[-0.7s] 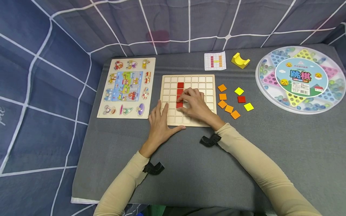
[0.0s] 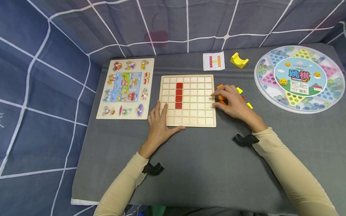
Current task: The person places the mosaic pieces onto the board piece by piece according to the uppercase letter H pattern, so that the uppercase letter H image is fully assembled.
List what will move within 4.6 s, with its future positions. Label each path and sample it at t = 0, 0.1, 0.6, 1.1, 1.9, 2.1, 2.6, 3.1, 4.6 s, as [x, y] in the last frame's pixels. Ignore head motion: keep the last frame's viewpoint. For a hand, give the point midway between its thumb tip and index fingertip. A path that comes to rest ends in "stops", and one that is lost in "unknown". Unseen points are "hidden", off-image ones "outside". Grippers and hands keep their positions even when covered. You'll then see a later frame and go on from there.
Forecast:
red square tile: [243, 97] [242, 98] [241, 100] [237, 100] [236, 100] [236, 100] [235, 100] [213, 101] [178, 112]
right hand: [212, 101] [222, 99] [238, 100] [235, 99] [235, 99] [235, 99] [234, 99] [210, 101] [175, 114]

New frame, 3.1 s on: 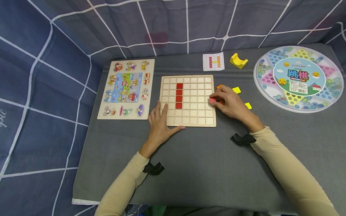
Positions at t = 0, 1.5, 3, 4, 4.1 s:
red square tile: [212, 101] [178, 112] stops
right hand: [210, 100] [175, 114] [185, 105] [235, 88] [235, 88]

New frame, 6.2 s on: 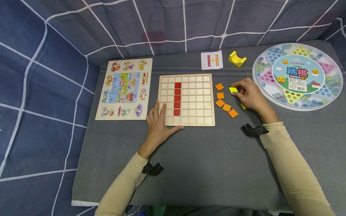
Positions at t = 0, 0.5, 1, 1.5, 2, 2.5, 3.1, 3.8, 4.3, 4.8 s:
yellow square tile: [233, 90] [231, 90] [213, 89] [187, 95] [185, 97] stops
right hand: [232, 89] [231, 89] [211, 89] [185, 96] [182, 98] [182, 98] [182, 99] [182, 99] [193, 100] [230, 102]

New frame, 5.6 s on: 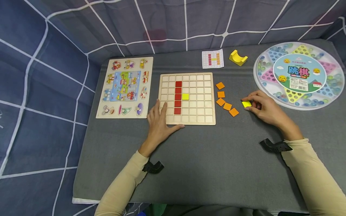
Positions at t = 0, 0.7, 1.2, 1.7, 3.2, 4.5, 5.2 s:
yellow square tile: [247, 104] [246, 104] [246, 104] [234, 101] [193, 95] stops
right hand: [245, 104] [245, 104] [244, 104] [231, 101] [189, 97] [198, 90] [220, 83]

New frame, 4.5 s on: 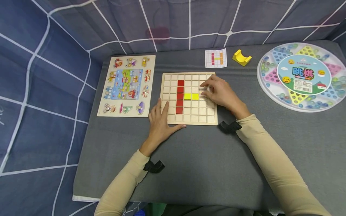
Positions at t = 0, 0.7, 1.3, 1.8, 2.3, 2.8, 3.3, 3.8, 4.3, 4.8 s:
orange square tile: hidden [223, 86] [223, 86] [223, 85] [223, 86] [223, 84] [218, 83] [204, 82] stops
right hand: [201, 89] [223, 83] [223, 84] [223, 84] [223, 84] [222, 83] [217, 83] [204, 82] stops

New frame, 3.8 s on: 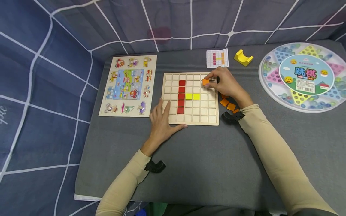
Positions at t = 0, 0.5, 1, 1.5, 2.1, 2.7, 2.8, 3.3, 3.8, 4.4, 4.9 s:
right hand: [205, 82] [203, 82] [203, 82] [203, 83] [203, 83] [207, 84] [210, 84] [225, 91] stops

